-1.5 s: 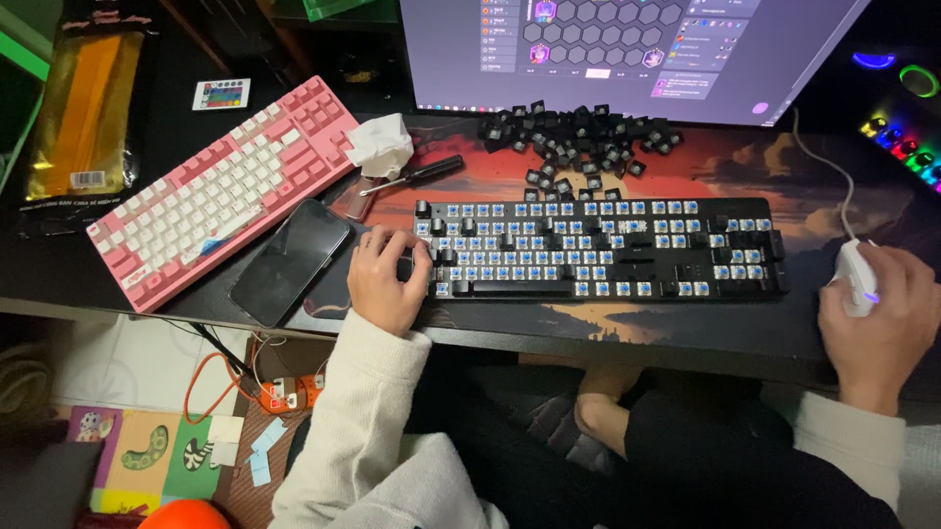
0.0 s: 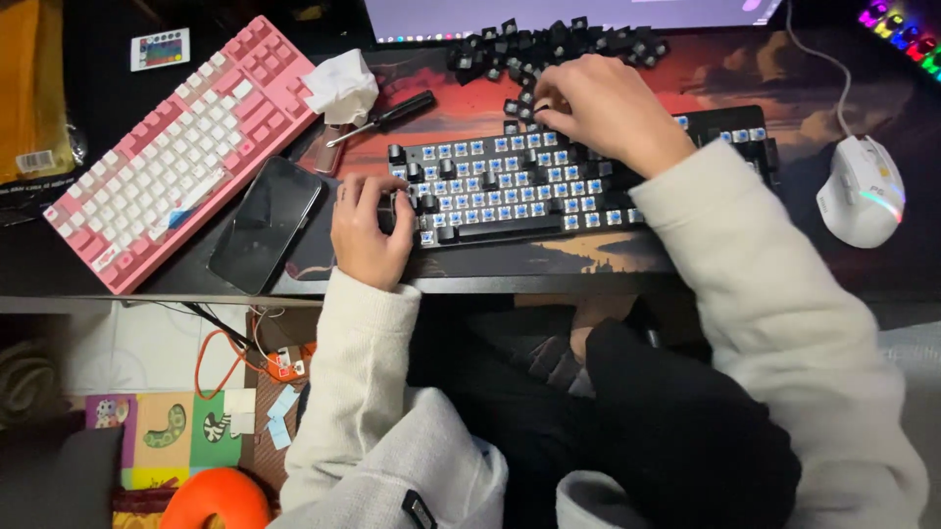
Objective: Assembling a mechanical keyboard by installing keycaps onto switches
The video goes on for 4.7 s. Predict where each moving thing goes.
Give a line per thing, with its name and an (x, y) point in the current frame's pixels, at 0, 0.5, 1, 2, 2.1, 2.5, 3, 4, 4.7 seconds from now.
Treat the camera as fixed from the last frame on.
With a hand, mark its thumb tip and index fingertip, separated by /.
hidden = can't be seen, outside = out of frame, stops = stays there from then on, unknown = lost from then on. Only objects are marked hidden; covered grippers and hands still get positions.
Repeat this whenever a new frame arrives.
black keycap: hidden (537, 99) (546, 96) (684, 139) (662, 158) (660, 162) hidden hidden hidden
black keycap: hidden hidden hidden hidden hidden hidden hidden (705, 116) (704, 194)
left hand: (401, 196)/(403, 189) (401, 197)/(403, 190) (400, 195)/(406, 190) (385, 183)/(392, 185) (387, 185)/(395, 188) (342, 320)/(351, 329) (403, 467)/(432, 468) (382, 265)/(382, 267) (398, 181)/(386, 139)
right hand: (539, 116)/(542, 99) (534, 117)/(537, 90) (547, 113)/(554, 86) (682, 156)/(682, 134) (667, 169)/(670, 150) (665, 172)/(675, 164) (576, 118)/(593, 114) (686, 141)/(690, 100) (704, 214)/(702, 193)

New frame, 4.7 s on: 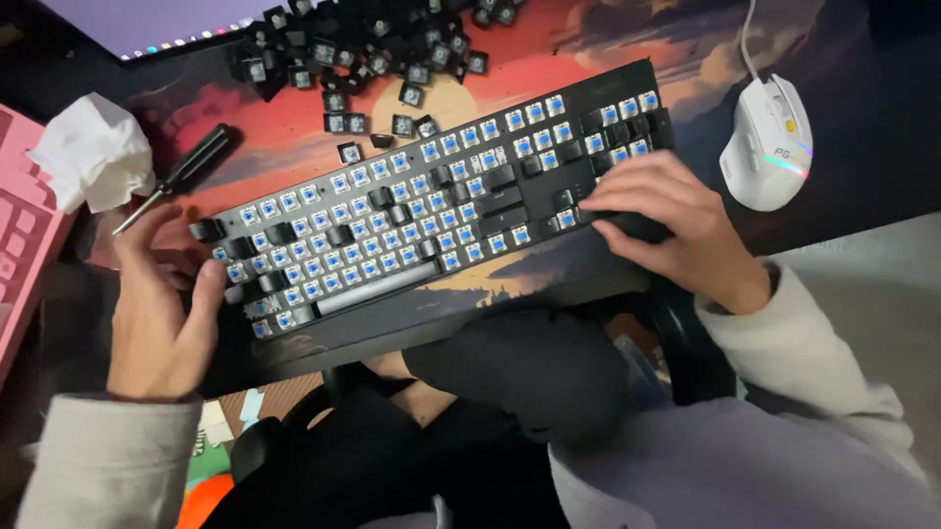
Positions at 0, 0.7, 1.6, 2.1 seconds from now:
black keycap: hidden hidden (485, 77) (582, 131)
left hand: (213, 267)/(177, 211) (203, 189)/(215, 220) (167, 225)/(224, 205) (177, 228)/(226, 205)
right hand: (593, 228)/(585, 209) (581, 214)/(588, 202) (495, 83)/(467, 57) (583, 172)/(572, 107)

